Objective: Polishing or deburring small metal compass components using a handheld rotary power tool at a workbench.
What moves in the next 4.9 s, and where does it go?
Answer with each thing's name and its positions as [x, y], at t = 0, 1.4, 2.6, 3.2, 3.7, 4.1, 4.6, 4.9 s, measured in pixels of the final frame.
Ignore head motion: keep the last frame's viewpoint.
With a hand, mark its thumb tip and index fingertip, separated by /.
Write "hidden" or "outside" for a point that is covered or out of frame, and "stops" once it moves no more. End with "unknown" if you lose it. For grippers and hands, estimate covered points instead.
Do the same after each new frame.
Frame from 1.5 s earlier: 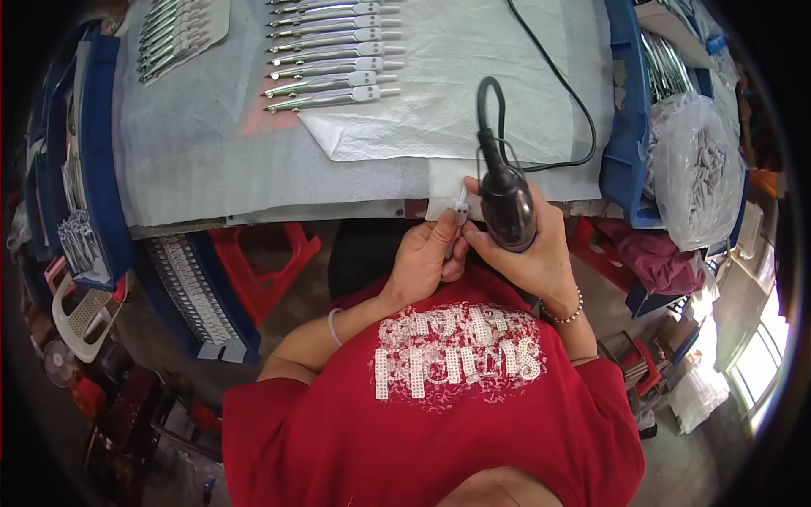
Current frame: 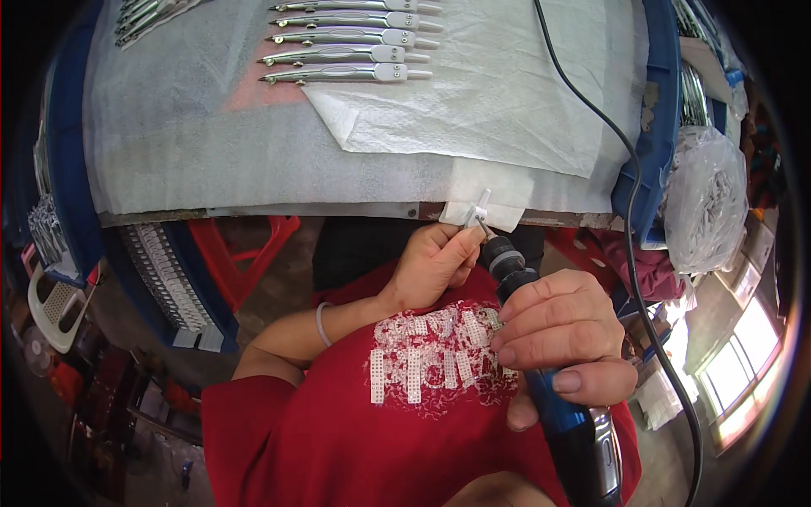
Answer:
blue and black corded rotary tool: [555, 380] [566, 381] [558, 362] [563, 371] [554, 372] [545, 373] [567, 375] [567, 368]
left hand: [478, 225]/[474, 259] [479, 234]/[491, 250] [477, 236]/[487, 252] [478, 233]/[488, 251] [478, 233]/[474, 265] [478, 233]/[477, 264] [480, 232]/[487, 254] [479, 234]/[489, 251]
right hand: [502, 421]/[559, 379] [513, 420]/[577, 377] [497, 404]/[556, 352] [505, 412]/[567, 364] [498, 414]/[557, 368] [484, 412]/[540, 368] [518, 423]/[587, 366] [515, 420]/[582, 361]

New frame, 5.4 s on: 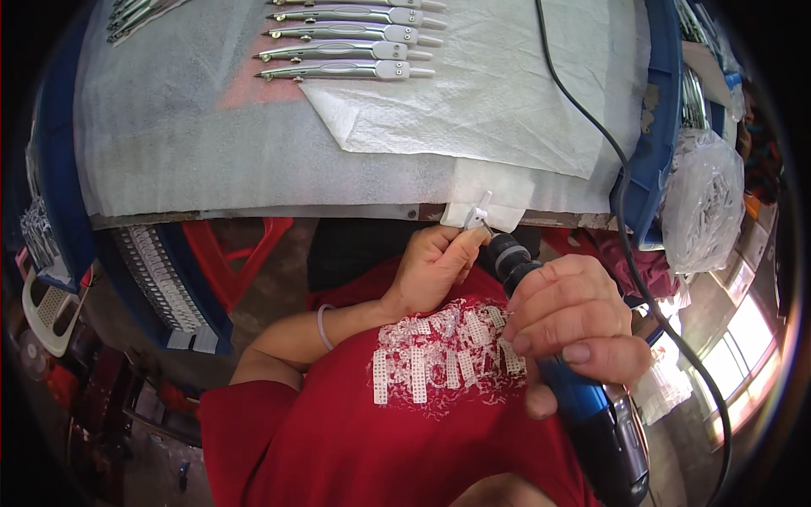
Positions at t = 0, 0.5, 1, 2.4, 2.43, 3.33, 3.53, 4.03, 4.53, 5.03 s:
blue and black corded rotary tool: [574, 374] [630, 401] [634, 395] [607, 350] [608, 351] [646, 334] [654, 324] [659, 308] [652, 332] [614, 381]
metal compass with white head: [473, 222] [471, 214] [423, 220] hidden hidden hidden hidden hidden hidden hidden
left hand: [477, 233]/[487, 252] [472, 224]/[488, 238] [403, 252]/[439, 228] unknown
right hand: [516, 406]/[582, 354] [574, 422]/[659, 361] [584, 402]/[641, 346] [530, 331]/[597, 278] [531, 333]/[598, 278] [582, 328]/[642, 273] [582, 313]/[654, 262] [599, 301]/[649, 242] [589, 323]/[649, 268] [550, 372]/[613, 341]

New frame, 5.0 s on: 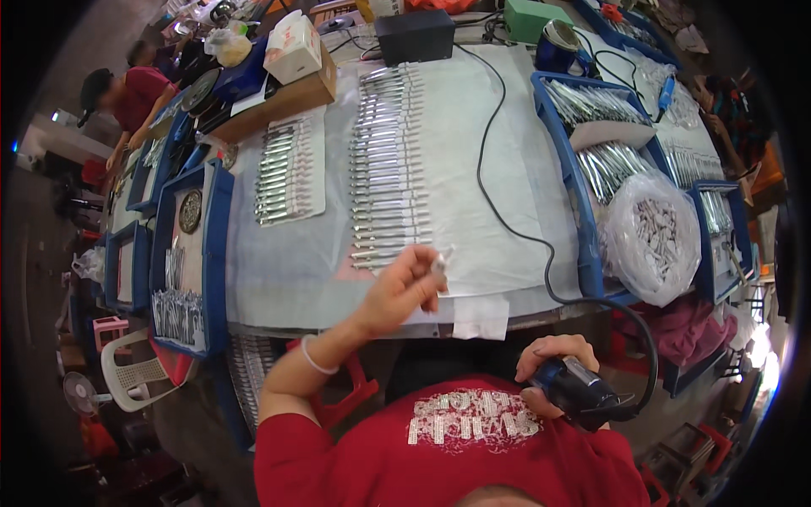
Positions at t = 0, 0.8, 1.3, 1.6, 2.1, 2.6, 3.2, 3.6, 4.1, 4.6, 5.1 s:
blue and black corded rotary tool: [573, 389] [572, 391] [544, 338] [535, 331] [533, 322] [534, 325] [532, 331] [513, 320] [547, 344] [492, 371] [489, 370]
metal compass with white head: [438, 265] [473, 356] [470, 354] [468, 353] [477, 357] [482, 360] [475, 351] [476, 350] [488, 339] stops
left hand: [438, 279]/[437, 261] [466, 344]/[490, 350] [463, 337]/[487, 351] [461, 336]/[483, 351] [467, 339]/[491, 357] [474, 341]/[497, 360] [463, 332]/[487, 346] [465, 332]/[483, 353] [474, 339]/[494, 348] [486, 345]/[499, 348] [486, 346]/[499, 349]
right hand: [518, 396]/[538, 352] [528, 407]/[547, 360] [508, 357]/[519, 330] [509, 349]/[517, 324] [506, 338]/[520, 315] [505, 340]/[520, 319] [503, 344]/[516, 324] [485, 342]/[491, 313] [510, 366]/[525, 311] [472, 410]/[492, 364] [469, 408]/[490, 364]

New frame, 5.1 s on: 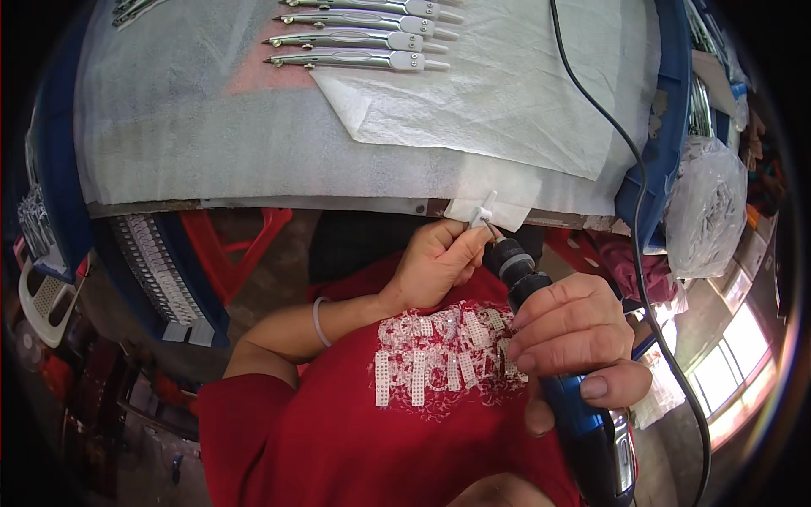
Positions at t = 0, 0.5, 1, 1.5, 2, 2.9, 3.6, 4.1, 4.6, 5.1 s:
right hand: [517, 426]/[587, 387] [516, 427]/[588, 385] [515, 429]/[584, 387] [500, 418]/[565, 368] [498, 418]/[561, 366] [505, 419]/[566, 372] [523, 426]/[593, 364] [517, 422]/[581, 373] [502, 417]/[561, 362] [523, 427]/[597, 379]

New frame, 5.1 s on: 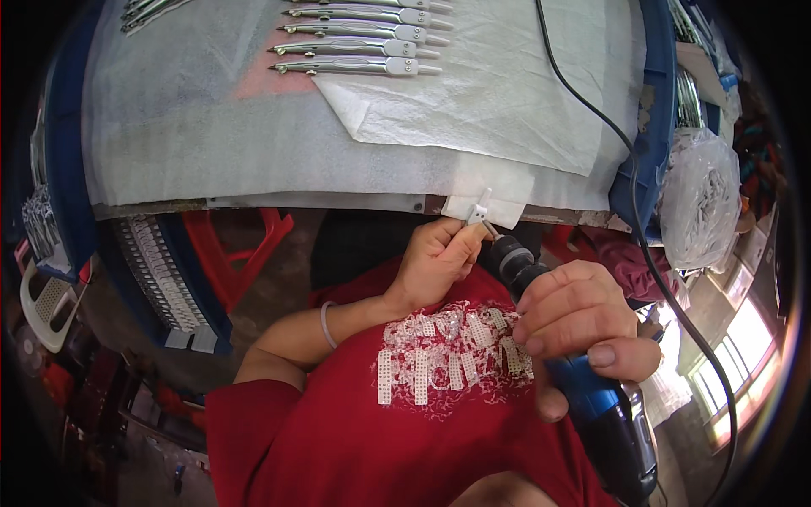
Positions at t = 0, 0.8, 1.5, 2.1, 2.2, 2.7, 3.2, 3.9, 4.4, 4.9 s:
blue and black corded rotary tool: [580, 370] [572, 363] [642, 362] [622, 331] [627, 337] [624, 315] [638, 308] [652, 291] [640, 337] [622, 371]
metal compass with white head: [475, 217] [477, 219] [460, 265] hidden hidden hidden hidden hidden hidden hidden
left hand: [479, 228]/[490, 244] [478, 227]/[491, 240] [460, 278]/[488, 263] unknown
right hand: [524, 411]/[595, 355] [508, 408]/[577, 340] [591, 366]/[638, 292] [557, 314]/[609, 272] [566, 318]/[618, 273] [552, 294]/[606, 243] [574, 289]/[627, 246] [596, 270]/[643, 229] [577, 316]/[634, 280] [565, 373]/[616, 313]

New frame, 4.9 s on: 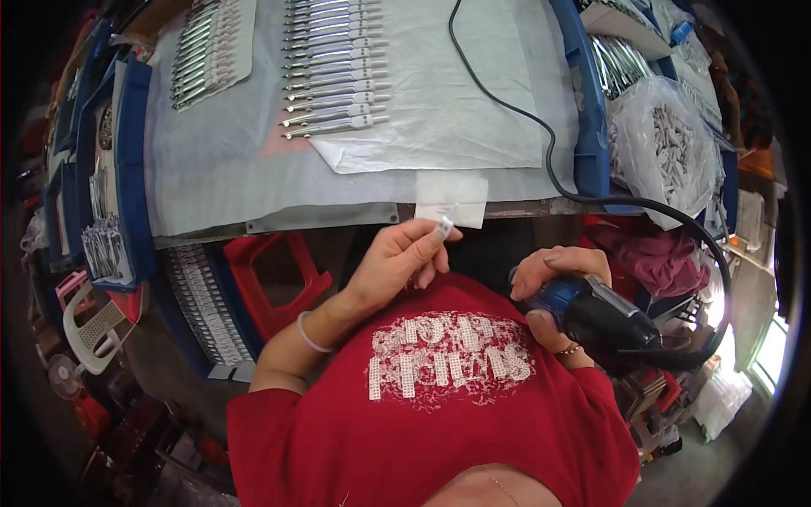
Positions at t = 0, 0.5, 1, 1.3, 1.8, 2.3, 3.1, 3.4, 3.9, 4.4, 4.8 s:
blue and black corded rotary tool: [588, 314] [506, 244] [512, 236] [507, 242] [491, 216] [548, 269] [478, 290] [464, 288] [458, 277] [475, 287] [474, 279]
left hand: [437, 235]/[456, 239] [427, 222]/[461, 240] [433, 222]/[462, 243] [429, 218]/[459, 237] [431, 220]/[459, 244] [450, 233]/[467, 243] [453, 236]/[469, 241] stops
right hand: [525, 326]/[557, 256] [477, 259]/[492, 228] [481, 249]/[496, 216] [477, 252]/[490, 219] [462, 241]/[465, 204] [507, 309]/[540, 217] [447, 343]/[482, 280] [429, 336]/[462, 280] [421, 327]/[451, 268] [438, 338]/[474, 280] [439, 332]/[472, 269]

